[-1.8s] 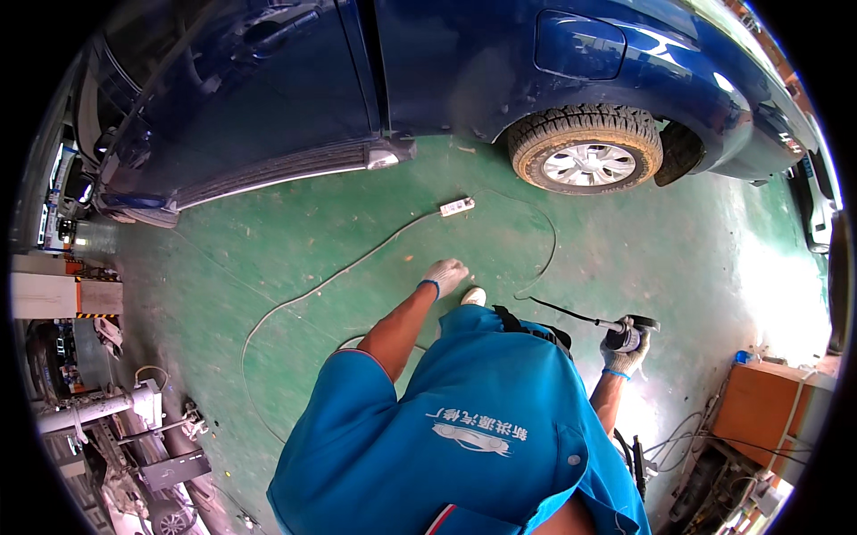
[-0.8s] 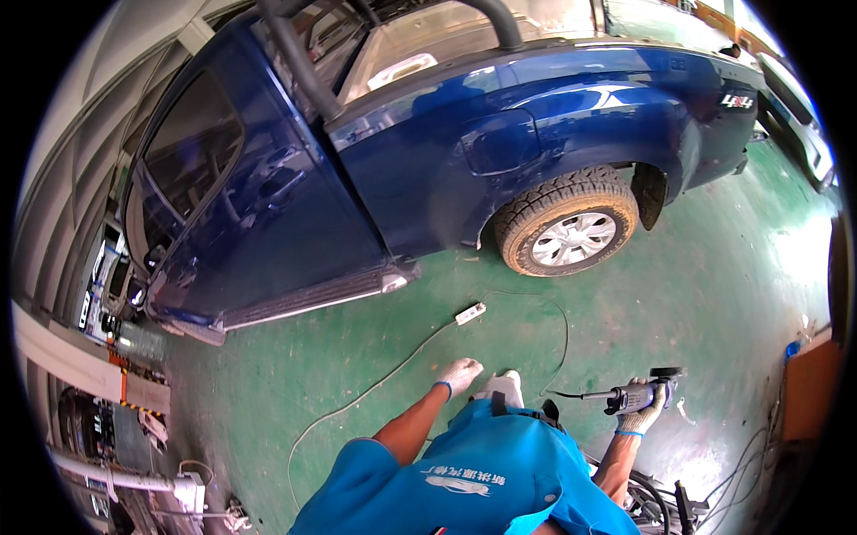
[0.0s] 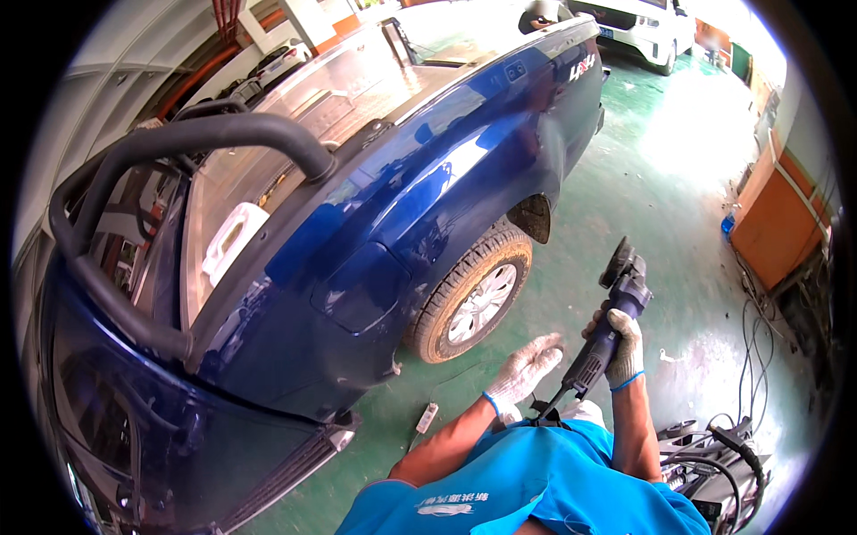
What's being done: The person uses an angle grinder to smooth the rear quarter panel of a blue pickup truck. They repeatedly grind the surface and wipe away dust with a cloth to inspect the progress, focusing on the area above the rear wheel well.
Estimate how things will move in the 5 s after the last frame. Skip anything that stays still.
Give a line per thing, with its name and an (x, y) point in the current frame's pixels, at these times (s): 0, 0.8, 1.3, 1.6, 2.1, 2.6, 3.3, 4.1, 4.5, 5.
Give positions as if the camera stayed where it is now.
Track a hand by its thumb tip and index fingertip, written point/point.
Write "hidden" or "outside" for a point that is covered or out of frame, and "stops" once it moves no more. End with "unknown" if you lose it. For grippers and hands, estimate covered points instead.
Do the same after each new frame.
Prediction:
blue and grey corded angle grinder: (613, 317) (575, 207) (590, 203) (592, 202) (601, 197) (622, 182) (531, 117) (533, 117) stops
left hand: (554, 355)/(555, 337) (439, 191)/(418, 156) (423, 183)/(393, 153) (455, 161)/(442, 126) (501, 115)/(494, 82) (508, 163)/(496, 135) (545, 121)/(544, 124) (545, 117)/(545, 120) (552, 126)/(556, 136) (546, 121)/(547, 127)
right hand: (613, 313)/(606, 304) (572, 204)/(569, 207) (587, 192)/(583, 199) (588, 191)/(585, 198) (598, 188)/(595, 195) (616, 174)/(616, 181) (534, 132)/(546, 123) (535, 135)/(545, 122) (545, 139)/(557, 132) (540, 135)/(550, 121)

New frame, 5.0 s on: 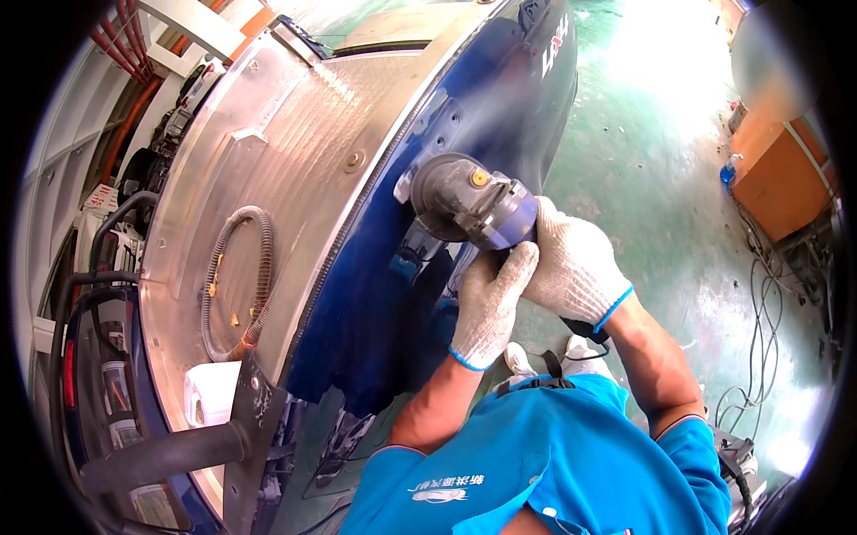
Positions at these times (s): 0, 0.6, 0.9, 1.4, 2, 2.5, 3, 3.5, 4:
blue and grey corded angle grinder: (509, 219) (514, 162) (513, 157) (514, 157) (528, 170) (649, 228) (649, 238) (670, 249) (660, 239)
left hand: (527, 248)/(527, 227) (533, 179)/(530, 170) (534, 177)/(528, 172) (534, 175)/(530, 168) (552, 185)/(550, 179) (419, 269)/(394, 227) (463, 177)/(468, 120) (435, 251)/(448, 188) (464, 171)/(457, 110)
right hand: (516, 259)/(531, 212) (527, 205)/(539, 160) (527, 191)/(544, 164) (529, 192)/(544, 164) (545, 207)/(560, 176) (638, 242)/(640, 225) (644, 245)/(642, 233) (662, 250)/(662, 248) (654, 239)/(652, 245)

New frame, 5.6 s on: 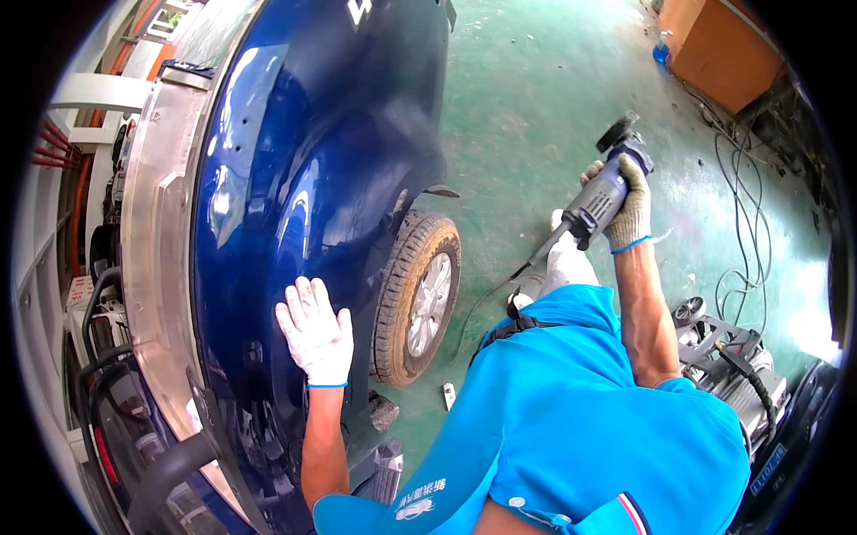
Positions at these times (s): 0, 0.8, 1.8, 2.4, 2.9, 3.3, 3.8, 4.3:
blue and grey corded angle grinder: (609, 187) (595, 129) (375, 34) (382, 37) (544, 78) (604, 78) (665, 86) (671, 87)
left hand: (344, 312)/(315, 279) (348, 159)/(308, 112) (391, 28)/(400, 29) (397, 39)/(409, 38) (341, 143)/(290, 111) (339, 58)/(300, 18) (331, 97)/(281, 68) (352, 256)/(305, 246)
right hand: (621, 155)/(600, 160) (590, 120)/(580, 123) (397, 70)/(405, 27) (398, 66)/(410, 32) (531, 85)/(534, 76) (603, 62)/(589, 69) (673, 67)/(648, 66) (687, 70)/(661, 65)

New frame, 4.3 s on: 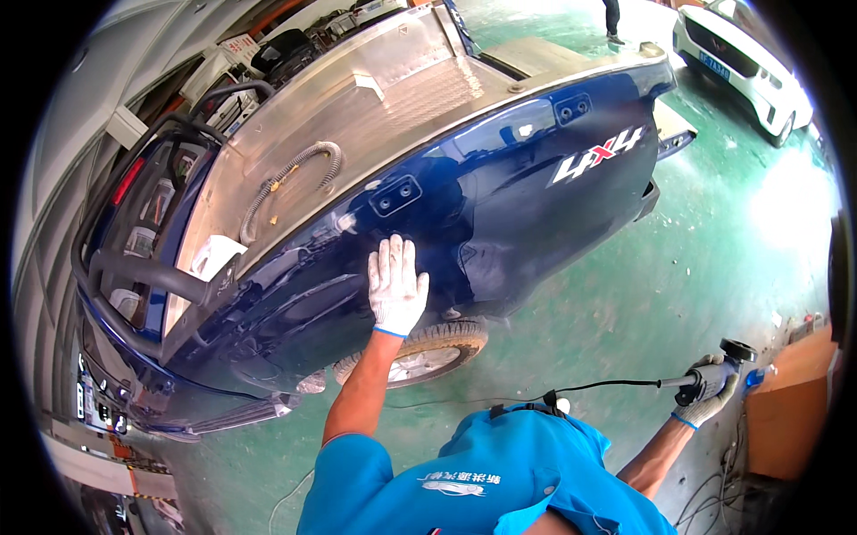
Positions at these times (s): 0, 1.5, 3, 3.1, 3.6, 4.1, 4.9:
blue and grey corded angle grinder: (712, 376) (708, 322) (709, 362) (708, 364) (699, 350) (676, 379) (605, 427)
left hand: (424, 276)/(407, 242) (575, 151)/(569, 104) (621, 132)/(628, 94) (588, 152)/(597, 109) (612, 129)/(624, 91) (507, 255)/(534, 226) (475, 248)/(498, 212)
right hand: (735, 374)/(722, 356) (726, 314)/(709, 304) (725, 356)/(710, 349) (726, 359)/(711, 351) (717, 344)/(702, 337) (696, 374)/(681, 363) (629, 426)/(615, 411)

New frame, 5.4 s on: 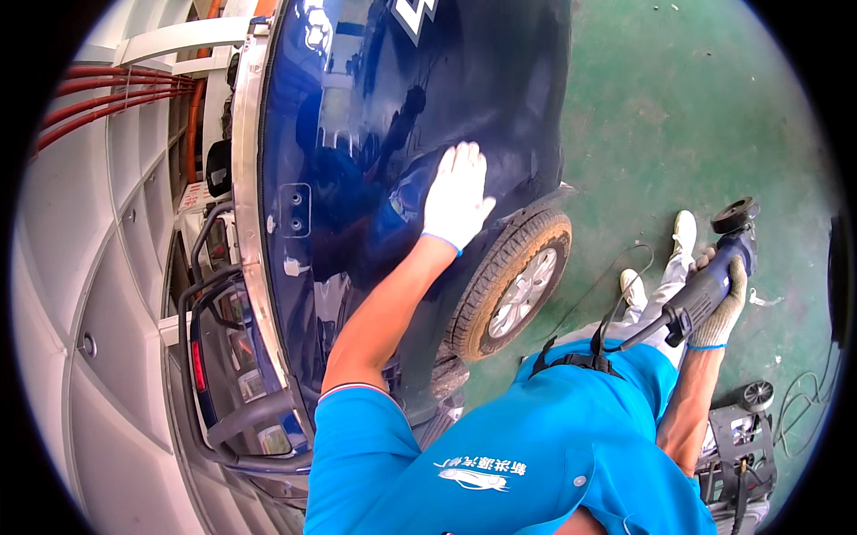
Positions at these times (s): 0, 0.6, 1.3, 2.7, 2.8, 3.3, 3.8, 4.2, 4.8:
blue and grey corded angle grinder: (716, 274) (650, 205) (695, 223) (574, 205) (575, 189) (575, 201) (575, 190) stops
left hand: (490, 200)/(479, 155) (478, 219)/(461, 173) (504, 175)/(502, 133) (586, 206)/(587, 204) (585, 194)/(587, 193) (586, 204)/(588, 203) (583, 198)/(588, 195) stops
right hand: (737, 259)/(714, 246) (638, 203)/(642, 198) (691, 210)/(687, 214) (578, 223)/(588, 217) (578, 208)/(588, 205) (581, 217)/(592, 216) (579, 206)/(591, 205) (582, 210)/(595, 206) (587, 210)/(596, 199)

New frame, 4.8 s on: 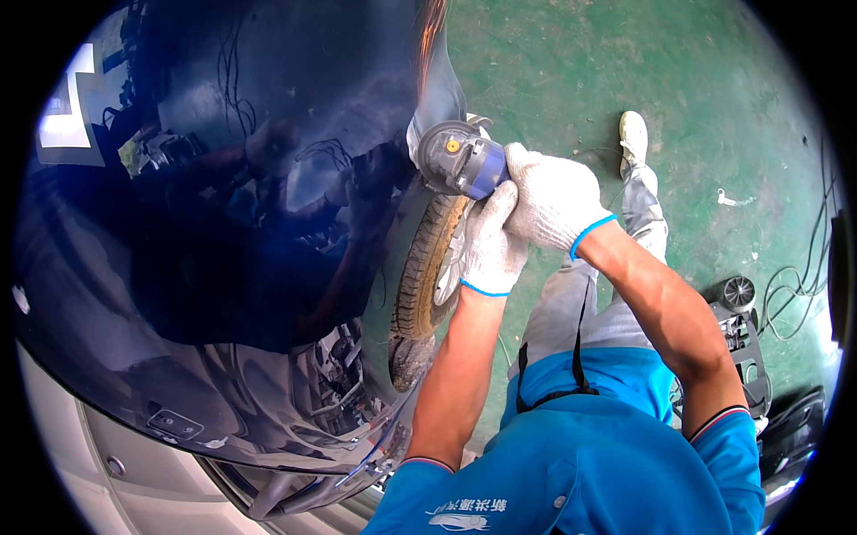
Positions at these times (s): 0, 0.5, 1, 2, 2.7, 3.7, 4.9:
blue and grey corded angle grinder: (487, 171) (485, 171) (490, 187) (492, 199) (488, 203) (488, 192) (491, 187)
left hand: (504, 185)/(517, 159) (502, 184)/(518, 159) (511, 201)/(513, 178) (512, 215)/(507, 192) (504, 223)/(501, 204) (502, 208)/(500, 196) (499, 187)/(498, 188)
right hand: (510, 193)/(522, 170) (511, 191)/(521, 171) (510, 205)/(523, 187) (504, 220)/(520, 207) (500, 226)/(510, 213) (495, 215)/(505, 202) (488, 217)/(493, 194)

